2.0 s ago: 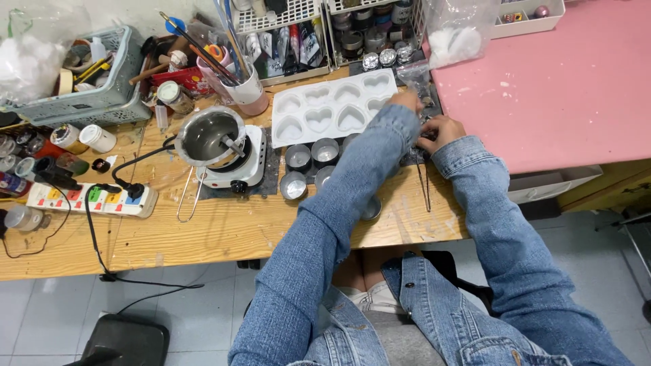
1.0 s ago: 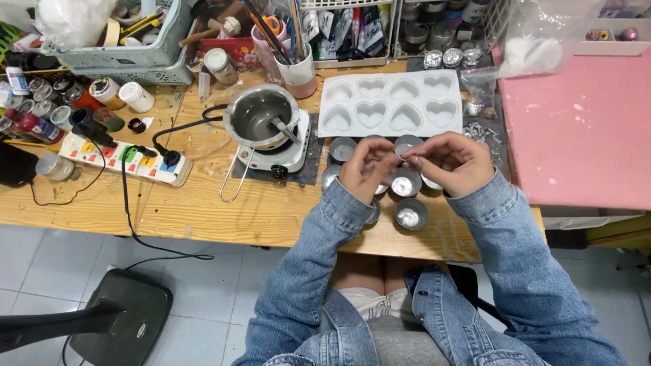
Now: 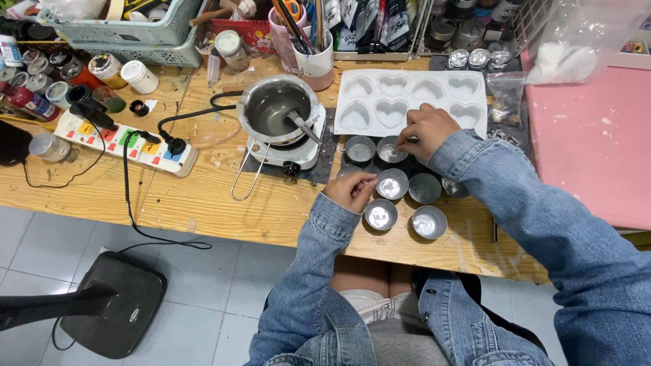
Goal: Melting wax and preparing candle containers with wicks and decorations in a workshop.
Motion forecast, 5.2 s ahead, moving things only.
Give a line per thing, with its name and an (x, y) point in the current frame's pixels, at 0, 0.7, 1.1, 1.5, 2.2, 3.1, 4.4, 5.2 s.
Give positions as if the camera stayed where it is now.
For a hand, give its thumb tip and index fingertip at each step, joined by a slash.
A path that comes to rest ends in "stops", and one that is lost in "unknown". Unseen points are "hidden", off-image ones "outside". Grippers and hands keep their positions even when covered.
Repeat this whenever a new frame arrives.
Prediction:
small candle wick with metal tab: hidden hidden hidden hidden hidden (534, 162) (426, 147) (438, 144)
left hand: (375, 184)/(373, 177) (373, 190)/(371, 184) (442, 187)/(436, 176) (502, 159)/(505, 141) (495, 170)/(498, 143) (498, 158)/(510, 144) (371, 174)/(371, 159) (528, 220)/(514, 195)
right hand: (402, 151)/(402, 145) (398, 151)/(400, 147) (501, 127)/(503, 115) (499, 149)/(503, 141) (509, 145)/(513, 141) (517, 152)/(513, 148) (432, 152)/(430, 147) (499, 144)/(499, 130)

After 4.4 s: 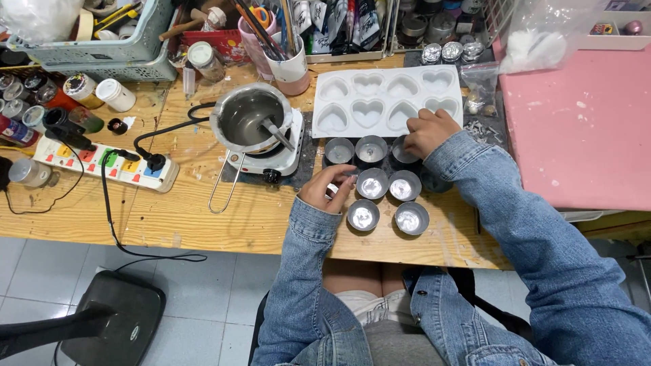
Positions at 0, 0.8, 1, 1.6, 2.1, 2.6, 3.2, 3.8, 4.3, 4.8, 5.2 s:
small candle wick with metal tab: hidden hidden hidden hidden (492, 125) (483, 151) (458, 155) (447, 144) (446, 148) (440, 149) (449, 149)
left hand: (351, 182)/(350, 166) (513, 215)/(498, 191) (503, 185)/(486, 155) (501, 183)/(471, 151) (505, 183)/(479, 149) (471, 161)/(462, 126) (440, 165)/(445, 144) (427, 154)/(432, 137) (385, 165)/(383, 145) (384, 169)/(381, 152) (380, 167)/(379, 151)
right hand: (414, 153)/(412, 148) (480, 140)/(479, 126) (472, 135)/(472, 126) (467, 144)/(475, 136) (496, 122)/(496, 118) (483, 144)/(483, 140) (458, 150)/(456, 152) (456, 142)/(457, 136) (450, 150)/(451, 144) (441, 157)/(446, 150) (450, 149)/(455, 142)

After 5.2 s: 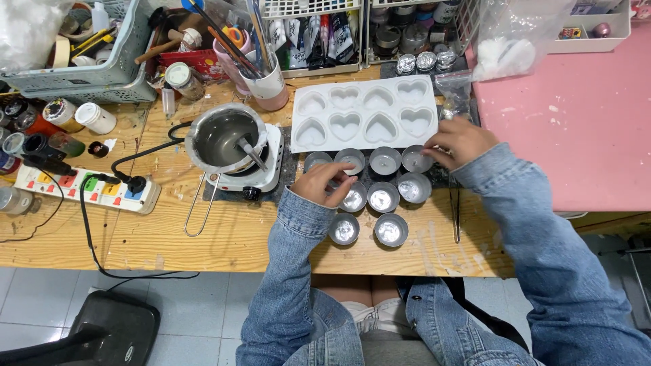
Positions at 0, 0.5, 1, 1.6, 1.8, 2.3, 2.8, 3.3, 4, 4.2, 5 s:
left hand: (353, 182)/(351, 166) (417, 208)/(419, 190) (469, 228)/(463, 216) (473, 191)/(454, 199) (494, 203)/(451, 199) (487, 238)/(469, 242) (531, 215)/(508, 214) (489, 273)/(498, 258) outside outside outside
right hand: (424, 157)/(429, 150) (457, 123)/(459, 115) (457, 155)/(457, 143) (448, 105)/(447, 100) (417, 48)/(427, 41) (420, 17)/(430, 13) (403, 37)/(408, 24) outside (316, 244)/(343, 241) (305, 233)/(334, 233) (329, 248)/(338, 229)

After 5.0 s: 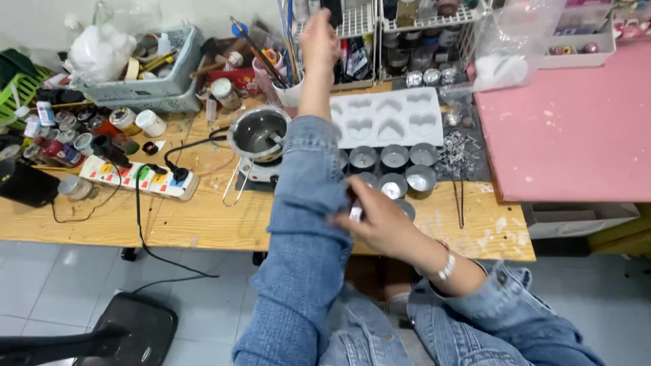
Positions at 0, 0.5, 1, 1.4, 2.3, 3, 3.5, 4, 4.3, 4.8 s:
beaded bracelet: hidden hidden hidden hidden (423, 186) (476, 188) (471, 196) stops
left hand: (325, 10)/(329, 18) (298, 81)/(311, 87) (366, 65)/(357, 79) (355, 61)/(350, 66) (412, 192)/(400, 188) (397, 179)/(393, 178) (393, 179)/(389, 178) (415, 162)/(411, 157) (437, 151)/(446, 145) (447, 149)/(446, 150)
right hand: (335, 216)/(344, 204) (351, 280)/(372, 285) (336, 273)/(357, 254) (335, 268)/(359, 262) (381, 162)/(373, 159) (466, 195)/(467, 189) (481, 181)/(475, 172) (447, 160)/(449, 149) (462, 153)/(457, 144) (464, 147)/(459, 138)

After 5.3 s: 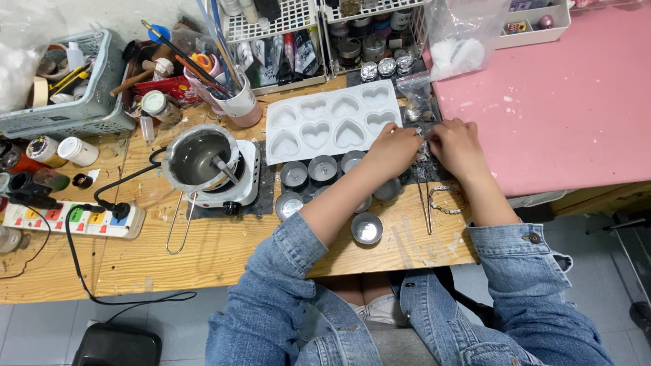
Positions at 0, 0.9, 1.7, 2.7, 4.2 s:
small candle wick with metal tab: hidden (374, 158) (358, 171) (300, 188) (292, 182)
left hand: (412, 155)/(414, 148) (363, 164)/(367, 155) (344, 172)/(347, 162) (290, 195)/(289, 185) (299, 224)/(281, 198)
right hand: (433, 144)/(432, 136) (380, 159)/(378, 150) (366, 176)/(358, 166) (293, 190)/(293, 184) (431, 160)/(438, 161)

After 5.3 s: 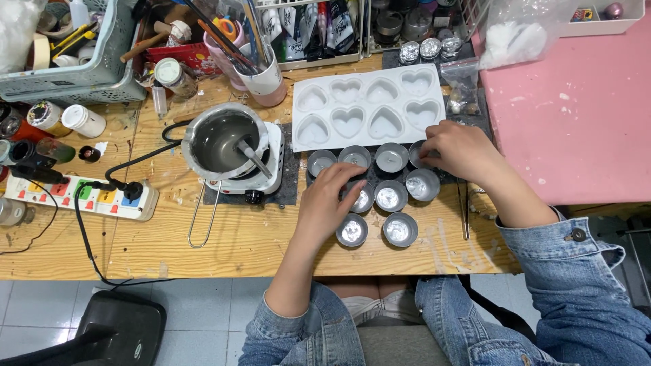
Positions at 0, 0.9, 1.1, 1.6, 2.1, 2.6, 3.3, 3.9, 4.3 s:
steel wax melting pot with wire handle: (225, 142) (225, 142) (225, 142) (222, 145) (227, 144) (247, 150) (262, 159) (263, 163) (275, 165)
metal spoon: (253, 158) (253, 158) (253, 158) (246, 150) (266, 135) (299, 136) (364, 162) (363, 160) (320, 152)
left hand: (363, 185)/(363, 170) (341, 195)/(339, 179) (303, 229)/(300, 216) (215, 217)/(226, 208) (245, 213)/(254, 214) (262, 229)/(270, 230) (269, 239)/(275, 241) (269, 244)/(275, 245) (277, 247)/(283, 247)
right hand: (427, 164)/(426, 158) (416, 150)/(419, 143) (365, 162)/(367, 145) (251, 171)/(245, 162) (280, 104)/(278, 111) (329, 98)/(324, 105) (401, 127)/(394, 131) (395, 146)/(390, 146) (352, 137)/(348, 136)

